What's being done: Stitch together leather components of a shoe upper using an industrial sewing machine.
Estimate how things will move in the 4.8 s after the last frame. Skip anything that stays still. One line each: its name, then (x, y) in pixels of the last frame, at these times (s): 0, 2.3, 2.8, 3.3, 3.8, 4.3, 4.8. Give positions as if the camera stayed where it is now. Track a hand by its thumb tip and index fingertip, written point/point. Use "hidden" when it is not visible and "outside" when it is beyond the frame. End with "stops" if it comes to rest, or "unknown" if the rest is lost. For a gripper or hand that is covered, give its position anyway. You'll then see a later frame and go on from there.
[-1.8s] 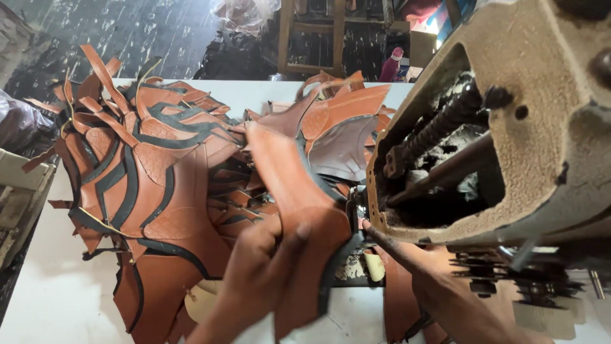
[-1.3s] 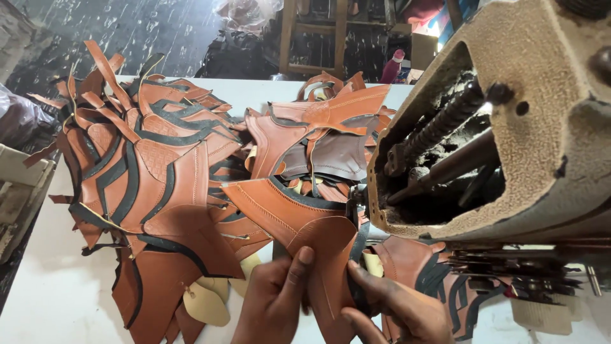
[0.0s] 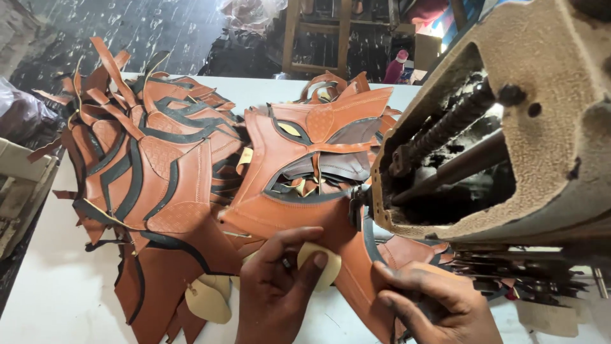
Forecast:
brown leather shoe upper with embossed patch: (329, 229) (359, 144) stops
brown leather shoe upper with black trim: hidden (414, 277) (414, 277) (414, 277) (414, 277) (409, 281) (410, 316)
left hand: (321, 259)/(315, 230) (243, 267)/(245, 252) (241, 272)/(243, 259) (250, 276)/(252, 260) (346, 320)/(346, 303) (401, 328)/(378, 269) (386, 343)/(384, 314)

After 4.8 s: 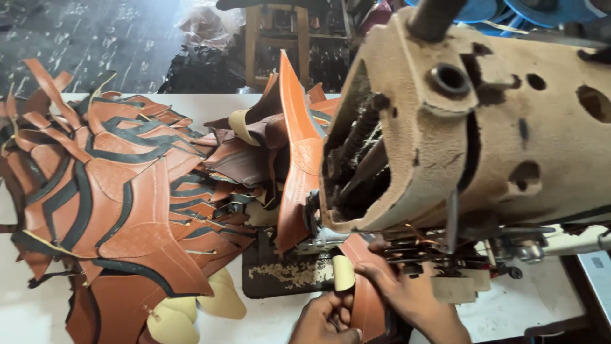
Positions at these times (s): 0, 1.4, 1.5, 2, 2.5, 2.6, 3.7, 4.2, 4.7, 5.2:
brown leather shoe upper with black trim: (368, 301) (294, 284) (292, 282) (281, 258) (272, 223) (269, 218) (262, 211) (268, 214) (278, 187) (277, 173)
brown leather shoe upper with black trim: hidden (338, 240) (338, 240) (338, 240) (338, 240) (338, 240) (338, 240) (338, 240) (338, 240) (359, 250)
left hand: (357, 334)/(355, 307) (293, 255)/(276, 212) (291, 250)/(265, 200) (290, 269)/(275, 197) (283, 232)/(288, 181) (282, 225)/(288, 178) (286, 244)/(269, 217) (298, 243)/(269, 213) (310, 275)/(281, 230) (283, 239)/(279, 192)
right hand: (368, 270)/(381, 249) (345, 302)/(341, 282) (347, 307)/(343, 287) (345, 295)/(339, 276) (324, 269)/(324, 248) (322, 264)/(321, 242) (333, 249)/(330, 223) (342, 280)/(333, 258) (336, 256)/(332, 241) (354, 262)/(387, 240)

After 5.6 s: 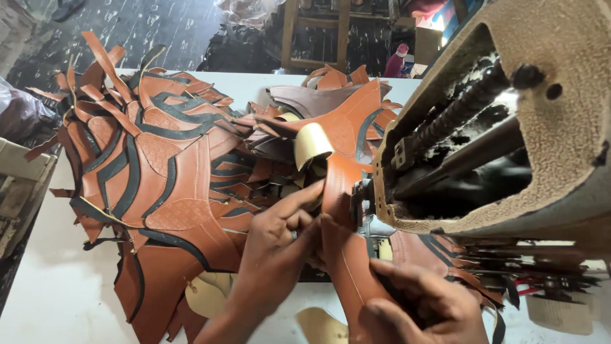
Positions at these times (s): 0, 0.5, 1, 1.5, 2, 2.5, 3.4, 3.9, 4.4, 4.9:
brown leather shoe upper with black trim: (342, 172) (312, 118) (312, 118) (312, 118) (312, 118) hidden hidden hidden hidden hidden
brown leather shoe upper with black trim: (368, 311) (348, 303) (336, 267) (324, 231) (315, 195) (309, 208) (329, 205) (341, 173) (349, 157) (355, 146)
brown leather shoe upper with black trim: (412, 253) (412, 253) (412, 253) (412, 253) (412, 253) (412, 253) (412, 253) (397, 276) (421, 301) (364, 313)
left hand: (331, 224)/(331, 182) (330, 236)/(315, 190) (333, 272)/(331, 195) (325, 227)/(335, 187) (328, 194)/(338, 165) (317, 228)/(311, 207) (351, 262)/(321, 215) (341, 268)/(319, 216) (335, 236)/(327, 183) (339, 243)/(323, 197)
right hand: (376, 308)/(381, 270) (379, 306)/(378, 275) (383, 305)/(381, 277) (367, 271)/(365, 245) (375, 261)/(365, 233) (395, 260)/(377, 223) (382, 283)/(378, 262) (390, 242)/(411, 227) (409, 302)/(418, 278) (367, 283)/(371, 255)

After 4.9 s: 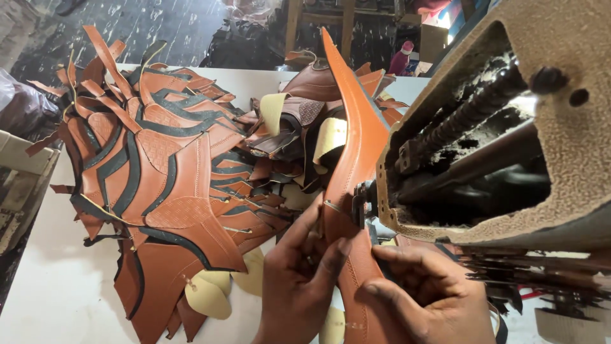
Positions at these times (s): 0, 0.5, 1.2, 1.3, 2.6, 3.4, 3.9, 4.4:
brown leather shoe upper with black trim: (363, 143) (373, 106) stops
brown leather shoe upper with black trim: (370, 315) (351, 303) (336, 244) (335, 235) (326, 218) (335, 204) (350, 174) (357, 165)
brown leather shoe upper with black trim: (419, 255) (419, 255) (419, 255) (419, 255) (419, 255) (419, 255) (411, 285) (422, 287)
left hand: (344, 243)/(328, 195) (347, 272)/(323, 199) (333, 247)/(347, 174) (332, 238)/(346, 167) (338, 252)/(330, 225) (367, 278)/(326, 225) (343, 262)/(323, 209) (338, 230)/(330, 179)
right hand: (372, 283)/(376, 255) (388, 313)/(387, 287) (377, 282)/(372, 261) (372, 276)/(368, 254) (398, 267)/(385, 230) (389, 285)/(388, 261) (390, 246)/(421, 226) (407, 251)/(442, 232)

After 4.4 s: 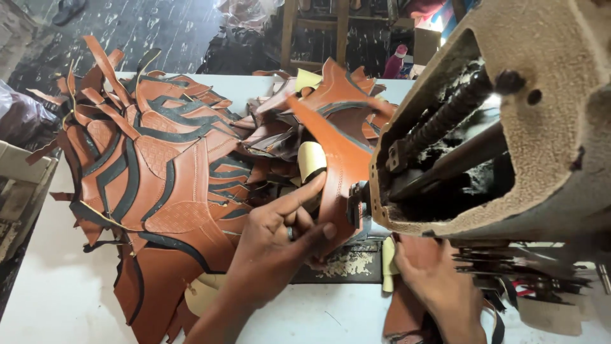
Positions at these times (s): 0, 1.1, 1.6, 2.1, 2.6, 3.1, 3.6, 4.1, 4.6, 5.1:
brown leather shoe upper with black trim: (346, 162) (337, 83) stops
brown leather shoe upper with black trim: (412, 282) (358, 297) (336, 269) (323, 230) (320, 197) (308, 201) (322, 223) (326, 199) (338, 179) (345, 167)
brown leather shoe upper with black trim: hidden (415, 253) (415, 253) (415, 253) (415, 253) (415, 253) (415, 253) (415, 253) (405, 281) (392, 304)
left hand: (329, 226)/(323, 178) (343, 256)/(314, 191) (335, 268)/(328, 185) (323, 226)/(335, 181) (328, 196)/(335, 162) (322, 227)/(320, 203) (342, 245)/(325, 217) (366, 284)/(329, 224) (340, 264)/(322, 216) (333, 240)/(328, 192)
right hand: (399, 249)/(433, 230) (391, 301)/(389, 276) (380, 298)/(374, 270) (366, 272)/(363, 246) (370, 261)/(362, 227) (390, 250)/(371, 216) (376, 294)/(374, 263) (379, 279)/(376, 259) (388, 243)/(409, 229) (390, 307)/(407, 268)

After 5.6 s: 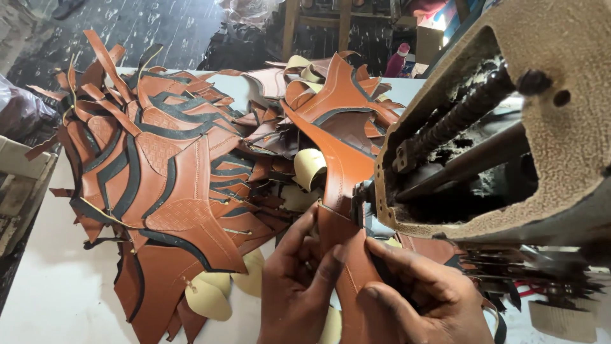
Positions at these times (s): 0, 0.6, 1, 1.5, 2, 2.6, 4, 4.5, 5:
brown leather shoe upper with black trim: (347, 167) (312, 99) (312, 99) (312, 99) (312, 99) (312, 99) (312, 99) (312, 99) hidden
brown leather shoe upper with black trim: (363, 311) (353, 302) (339, 270) (325, 228) (325, 199) (322, 229) (345, 172) (332, 163) (348, 208)
brown leather shoe upper with black trim: (428, 250) (428, 250) (428, 250) (428, 250) (428, 250) (428, 250) (420, 288) (413, 302) (453, 303)
left hand: (341, 253)/(320, 207) (353, 287)/(326, 205) (332, 266)/(336, 196) (328, 219)/(344, 173) (326, 200)/(331, 176) (338, 255)/(328, 228) (336, 256)/(322, 210) (328, 245)/(311, 195) (332, 246)/(317, 201)
right hand: (374, 290)/(375, 244) (382, 295)/(381, 265) (380, 299)/(377, 272) (371, 274)/(365, 247) (401, 258)/(374, 224) (369, 295)/(373, 253) (401, 250)/(417, 227) (412, 284)/(424, 267) (420, 322)/(437, 284)

